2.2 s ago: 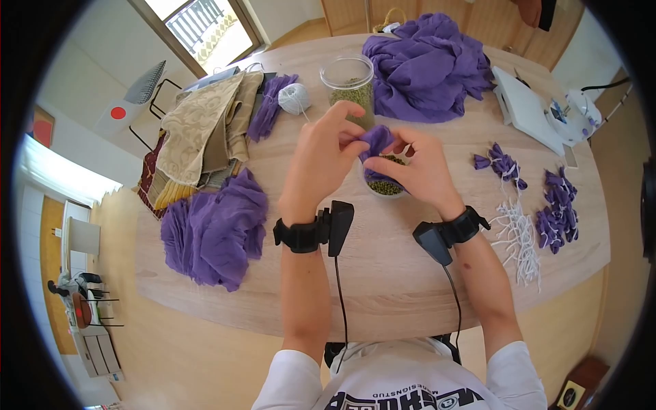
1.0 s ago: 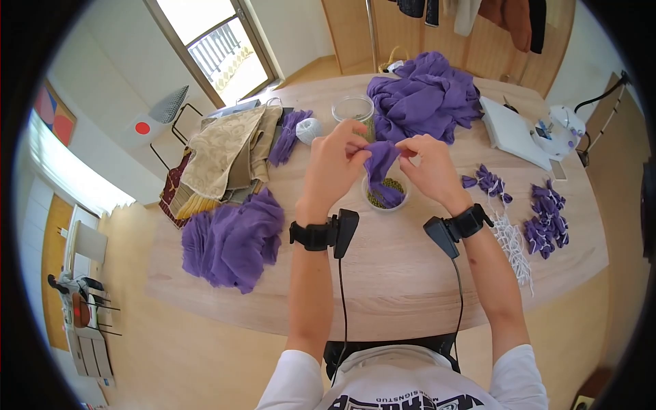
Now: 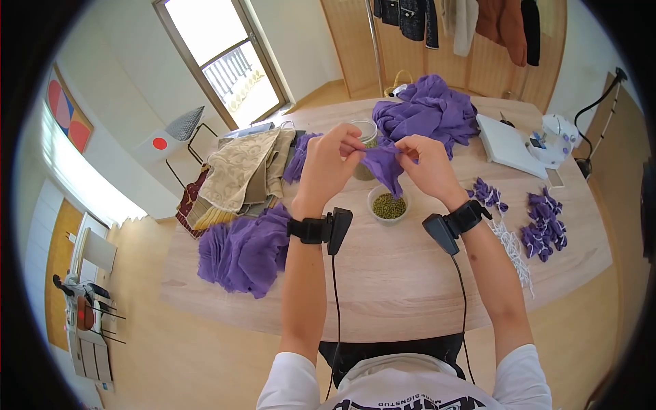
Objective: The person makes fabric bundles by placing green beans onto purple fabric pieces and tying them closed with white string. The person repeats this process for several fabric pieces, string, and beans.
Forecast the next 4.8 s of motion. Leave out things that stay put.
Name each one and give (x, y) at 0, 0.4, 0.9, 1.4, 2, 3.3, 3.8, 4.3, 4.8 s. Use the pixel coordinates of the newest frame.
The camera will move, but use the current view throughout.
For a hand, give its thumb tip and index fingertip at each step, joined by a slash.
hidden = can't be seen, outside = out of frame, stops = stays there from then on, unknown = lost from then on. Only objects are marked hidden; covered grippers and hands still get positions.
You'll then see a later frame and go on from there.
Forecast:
purple fabric piece: (384, 166) (383, 161) (384, 157) (376, 181) (353, 202) (274, 225) (260, 238) stops
purple fabric bundle wrap: (489, 195) (489, 195) (489, 195) (489, 195) (489, 195) hidden (487, 193) (486, 168) (421, 165)
white string piece: hidden hidden hidden hidden hidden hidden hidden (483, 172) (419, 169)
left hand: (361, 153)/(359, 136) (360, 146)/(358, 129) (369, 143)/(363, 131) (371, 168)/(379, 167) (329, 198)/(335, 198) (307, 240)/(295, 229) (326, 236)/(320, 230) (403, 194)/(398, 182) (419, 178)/(410, 162)
right hand: (399, 155)/(398, 146) (398, 152)/(396, 144) (394, 147)/(395, 142) (382, 177)/(393, 162) (378, 195)/(375, 199) (495, 189)/(491, 187) (480, 195)/(486, 185) (487, 159)/(486, 164) (428, 154)/(428, 146)

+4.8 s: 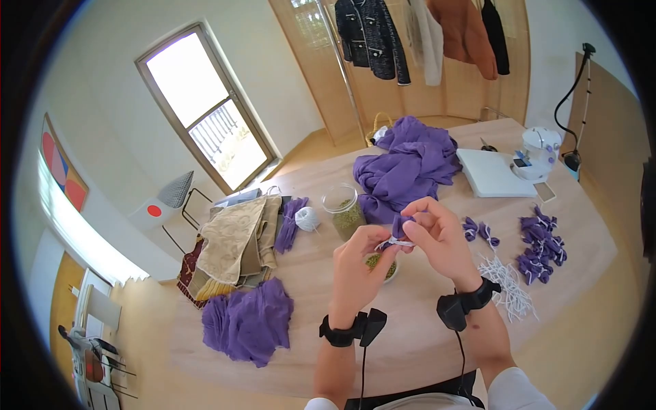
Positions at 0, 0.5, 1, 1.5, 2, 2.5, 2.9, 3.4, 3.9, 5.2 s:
purple fabric bundle wrap: (400, 232) (401, 242) (401, 246) (402, 247) (400, 251) (403, 248) (405, 246) (408, 239) (397, 248) (394, 251)
left hand: (398, 249)/(387, 235) (385, 250)/(384, 240) (387, 257)/(389, 252) (384, 255)/(388, 248) (378, 253)/(381, 250) (385, 252)/(388, 246) (389, 247)/(389, 242) (388, 246)/(388, 238) (382, 236)/(381, 234) (379, 241)/(382, 239)
right hand: (402, 228)/(402, 217) (399, 240)/(396, 233) (395, 242)/(394, 239) (401, 242)/(397, 235) (401, 251)/(394, 241) (404, 252)/(400, 241) (404, 252)/(406, 243) (408, 247)/(413, 237) (405, 260)/(407, 253) (407, 251)/(400, 244)

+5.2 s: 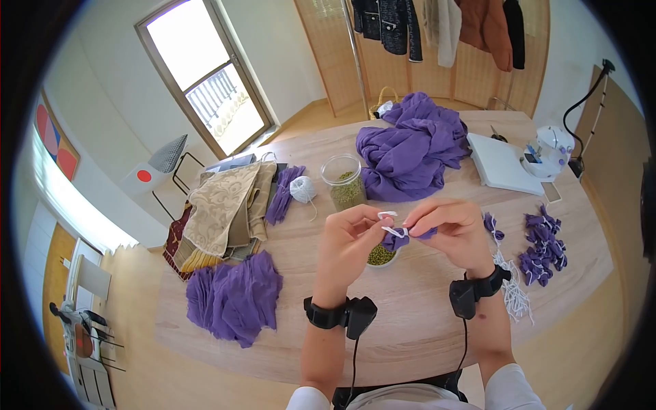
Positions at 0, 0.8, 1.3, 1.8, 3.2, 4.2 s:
purple fabric bundle wrap: (405, 237) (428, 222) (502, 244) (562, 254) (383, 228) (378, 225)
white string piece: (394, 227) (398, 217) (433, 243) (492, 268) hidden hidden
left hand: (387, 223)/(390, 220) (390, 220)/(386, 223) (434, 238)/(430, 245) (489, 270)/(479, 266) (369, 244)/(365, 231) (371, 241)/(366, 236)
right hand: (418, 238)/(412, 230) (441, 225)/(434, 215) (517, 242)/(508, 234) (552, 256)/(555, 249) (395, 223)/(397, 215) (394, 225)/(396, 216)

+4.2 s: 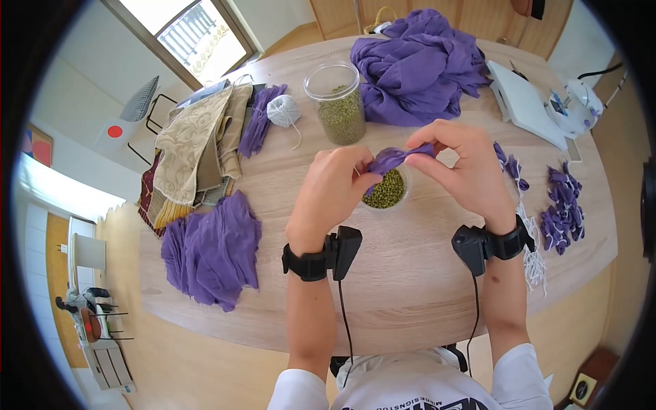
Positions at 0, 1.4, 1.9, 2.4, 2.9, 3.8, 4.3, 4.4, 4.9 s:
purple fabric bundle wrap: (393, 159) (395, 152) (386, 148) (344, 182) (219, 243) (219, 249) stops
purple fabric bundle wrap: (497, 158) (497, 158) (497, 158) (497, 158) (497, 158) (497, 158) (493, 164) (488, 160) (436, 132)
white string piece: (496, 161) (496, 161) (496, 161) (496, 161) (496, 161) (496, 161) (471, 151) (465, 149) (425, 137)
left hand: (375, 178)/(368, 171) (381, 149)/(373, 156) (360, 125)/(358, 138) (312, 182)/(313, 187) (204, 228)/(197, 232) (372, 117)/(367, 118) (375, 133)/(370, 130) (385, 139)/(381, 133) (450, 167)/(419, 116)
right hand: (413, 158)/(415, 146) (404, 153)/(400, 126) (392, 145)/(411, 165) (354, 178)/(363, 197) (383, 208)/(384, 203) (515, 160)/(513, 155) (499, 162)/(499, 164) (496, 159)/(497, 160) (467, 140)/(466, 142)

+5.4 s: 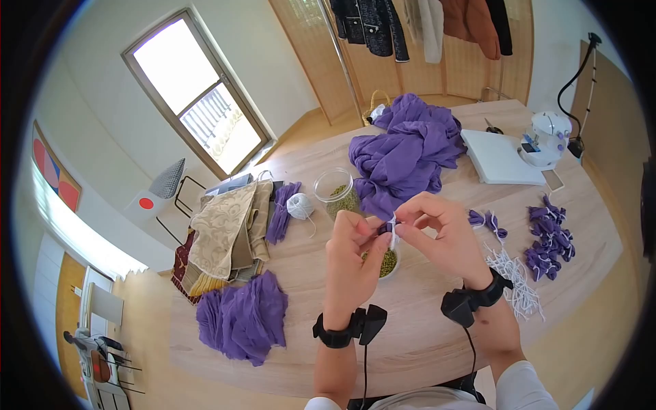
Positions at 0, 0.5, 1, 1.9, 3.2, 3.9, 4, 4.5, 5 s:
purple fabric bundle wrap: (386, 225) (381, 229) (373, 236) (370, 252) (377, 248) (372, 234) stops
white string piece: (393, 229) (386, 225) (383, 228) (375, 245) (383, 245) (384, 230) (383, 230) (379, 234) (378, 241)
left hand: (385, 234)/(366, 231) (372, 237)/(365, 223) (365, 237)/(363, 233) (372, 253)/(371, 239) (352, 238)/(343, 234) (366, 246)/(370, 236) (369, 247)/(372, 238) stops
right hand: (399, 229)/(397, 216) (385, 230)/(388, 226) (378, 244)/(384, 232) (376, 266)/(391, 248) (384, 257)/(387, 246) (386, 248)/(383, 230) (387, 248)/(383, 232) (387, 251)/(383, 239) (389, 249)/(383, 239)

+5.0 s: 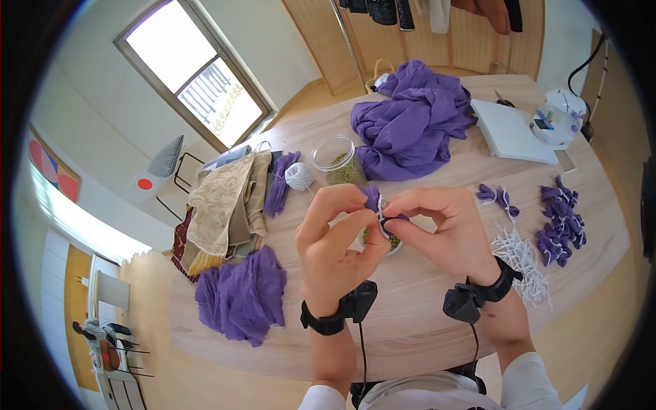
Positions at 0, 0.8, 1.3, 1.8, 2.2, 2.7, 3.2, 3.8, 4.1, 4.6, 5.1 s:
purple fabric bundle wrap: (379, 209) (379, 209) (375, 206) (378, 204) (378, 201) (380, 202) (382, 202) (387, 200) (395, 196) (395, 204) (458, 176)
white string piece: (381, 214) (380, 211) (378, 205) (379, 203) (383, 203) (383, 203) (385, 197) (390, 200) (391, 193) (384, 205) (353, 217)
left hand: (373, 225)/(371, 216) (368, 225)/(366, 215) (370, 216)/(367, 213) (372, 217)/(371, 207) (372, 216)/(375, 213) (370, 216)/(369, 209) (377, 215)/(376, 207) (373, 212)/(374, 208) (374, 202)/(375, 201) (353, 203)/(357, 206) (323, 197)/(332, 195)
right hand: (394, 225)/(387, 213) (390, 213)/(382, 205) (387, 218)/(382, 205) (392, 214)/(386, 201) (393, 217)/(386, 204) (398, 207)/(390, 202) (394, 205)/(389, 196) (401, 199)/(399, 194) (412, 184)/(406, 182) (399, 203)/(398, 201) (460, 167)/(458, 166)

